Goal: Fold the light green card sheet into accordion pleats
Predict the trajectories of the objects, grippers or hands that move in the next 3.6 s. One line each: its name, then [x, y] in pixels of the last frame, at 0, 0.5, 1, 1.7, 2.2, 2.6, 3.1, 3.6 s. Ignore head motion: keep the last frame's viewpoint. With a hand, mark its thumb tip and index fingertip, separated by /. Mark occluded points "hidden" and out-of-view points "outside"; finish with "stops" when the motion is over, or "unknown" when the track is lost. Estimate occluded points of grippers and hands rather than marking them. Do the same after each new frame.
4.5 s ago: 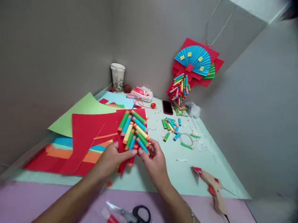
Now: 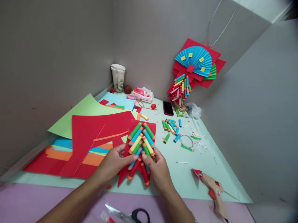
red card with colorful paper tubes: [140, 149] [145, 146] [160, 141] [159, 142] [161, 143] [161, 139] stops
large red card sheet: [96, 135] [96, 135] [96, 133] [94, 135] [97, 137] [99, 135] [94, 141] [85, 142]
light green card sheet: [79, 111] [79, 111] [79, 111] [78, 114] [79, 116] [81, 112] [75, 115] [70, 116]
stack of colored card sheets: [63, 151] [63, 151] [72, 152] [108, 156] [105, 158] [109, 153] [115, 147] [122, 129]
left hand: [139, 156]/[138, 146] [137, 151]/[137, 147] [130, 155]/[130, 143] [119, 136]/[112, 127] [117, 130]/[106, 121] [111, 127]/[97, 124] [109, 127]/[93, 124] [131, 134]/[127, 123]
right hand: [143, 153]/[143, 148] [149, 151]/[148, 145] [164, 145]/[163, 137] stops

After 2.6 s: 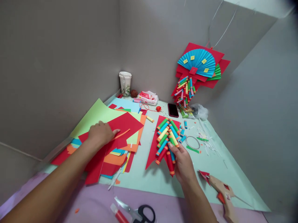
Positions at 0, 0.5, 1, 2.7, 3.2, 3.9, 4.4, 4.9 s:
red card with colorful paper tubes: [165, 140] [164, 142] [165, 141] [160, 144] [160, 144] [155, 151] [148, 159] [150, 159]
large red card sheet: [109, 136] [104, 142] [97, 142] [94, 141] stops
light green card sheet: [95, 116] [90, 118] [86, 119] stops
stack of colored card sheets: [117, 153] [123, 148] [129, 130] stops
left hand: [119, 129]/[107, 126] [117, 128]/[104, 126] [137, 135]/[134, 125] unknown
right hand: [169, 144]/[169, 138] [168, 145]/[167, 139] [169, 144]/[169, 139] [164, 146]/[164, 142] [164, 146]/[164, 141] [171, 164]/[166, 153] [170, 177]/[172, 161] [171, 166]/[169, 166]

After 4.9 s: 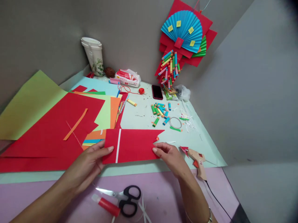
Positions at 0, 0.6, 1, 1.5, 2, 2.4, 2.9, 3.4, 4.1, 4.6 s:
red card with colorful paper tubes: [131, 145] [140, 144] stops
ball of red yarn: [142, 91] [142, 91] [142, 91] [139, 92] [151, 53] [120, 81] [54, 141] [38, 133] [21, 125] [39, 127]
left hand: [116, 148]/[107, 139] [124, 148]/[120, 138] [113, 148]/[116, 142] unknown
right hand: [153, 148]/[152, 148] [160, 144]/[159, 144] [143, 101]/[145, 97] [135, 92]/[138, 90] [144, 55]/[149, 49] [98, 154]/[77, 141] [100, 141]/[100, 129] [153, 74]/[154, 74] [192, 109]/[189, 108] [186, 132]/[184, 132]

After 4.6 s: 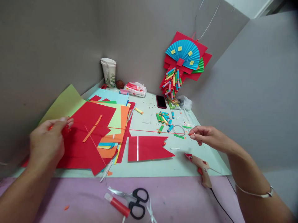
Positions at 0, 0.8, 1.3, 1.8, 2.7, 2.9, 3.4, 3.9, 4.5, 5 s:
ball of red yarn: [64, 129] [85, 128] [72, 135] stops
left hand: [65, 119]/[64, 121] [92, 125]/[92, 123] [151, 134]/[148, 140] [129, 144]/[126, 148] [132, 145]/[128, 149] [136, 143]/[133, 149] [135, 141]/[133, 144] [135, 143]/[134, 145] [138, 142]/[134, 145] [138, 140]/[135, 144]
right hand: [190, 136]/[188, 137] [180, 132]/[179, 134] [166, 136]/[166, 136] [168, 145]/[166, 145] [169, 147]/[166, 146] [173, 144]/[168, 145] [174, 142]/[171, 142] stops

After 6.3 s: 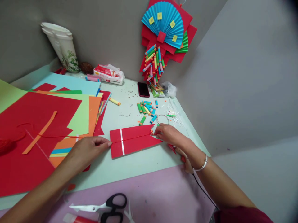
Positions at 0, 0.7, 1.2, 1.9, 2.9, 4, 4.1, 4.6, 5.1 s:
beige hot glue gun: [183, 157] [183, 157] [183, 157] [183, 157] [183, 157] [185, 155] [185, 154] [188, 153] [187, 156]
small red paper scrap: [171, 147] [171, 147] [171, 147] [171, 147] [171, 147] [171, 147] [171, 147] [171, 147] [166, 152]
left hand: [111, 142]/[109, 146] [111, 142]/[109, 146] [111, 142]/[108, 146] [111, 142]/[109, 146] [111, 142]/[109, 146] [114, 140]/[111, 143] [112, 141]/[110, 141] [167, 170]/[164, 173] [171, 164]/[167, 173]
right hand: [160, 135]/[156, 136] [160, 135]/[157, 136] [160, 135]/[157, 136] [160, 135]/[158, 137] [160, 135]/[158, 137] [188, 165]/[190, 165] [187, 165]/[188, 167] [189, 162]/[189, 163] [188, 169]/[186, 168]

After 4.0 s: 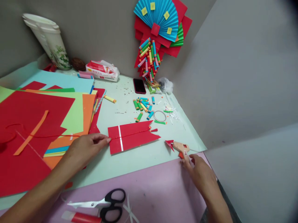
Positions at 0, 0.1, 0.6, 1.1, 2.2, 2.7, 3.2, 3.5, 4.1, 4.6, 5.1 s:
red card with colorful paper tubes: [131, 136] [131, 136] [131, 136] [131, 136] [131, 136] [132, 137] [136, 147] [133, 150] [132, 151] [116, 131] [114, 130]
beige hot glue gun: [182, 149] [181, 149] [184, 147] [183, 150] [216, 143] [190, 137] [188, 139] [183, 143] [185, 138] stops
small red paper scrap: [169, 144] [169, 144] [169, 144] [163, 147] [169, 150] stops
left hand: [110, 138]/[107, 141] [108, 139]/[106, 140] [164, 164]/[160, 167] [168, 159]/[164, 167] [150, 161]/[149, 158] [114, 138]/[107, 136] [120, 148]/[112, 147] [118, 154]/[108, 152] [113, 154]/[106, 149] [95, 133]/[88, 129] [92, 133]/[86, 129]
right hand: [185, 159]/[187, 159] [183, 159]/[185, 161] [186, 156]/[186, 157] [184, 163]/[183, 161] [198, 155]/[196, 154] [180, 146]/[180, 148] [177, 149]/[177, 148] [173, 152]/[172, 151] [179, 143]/[179, 148] [181, 142]/[182, 147] [183, 143]/[185, 149]

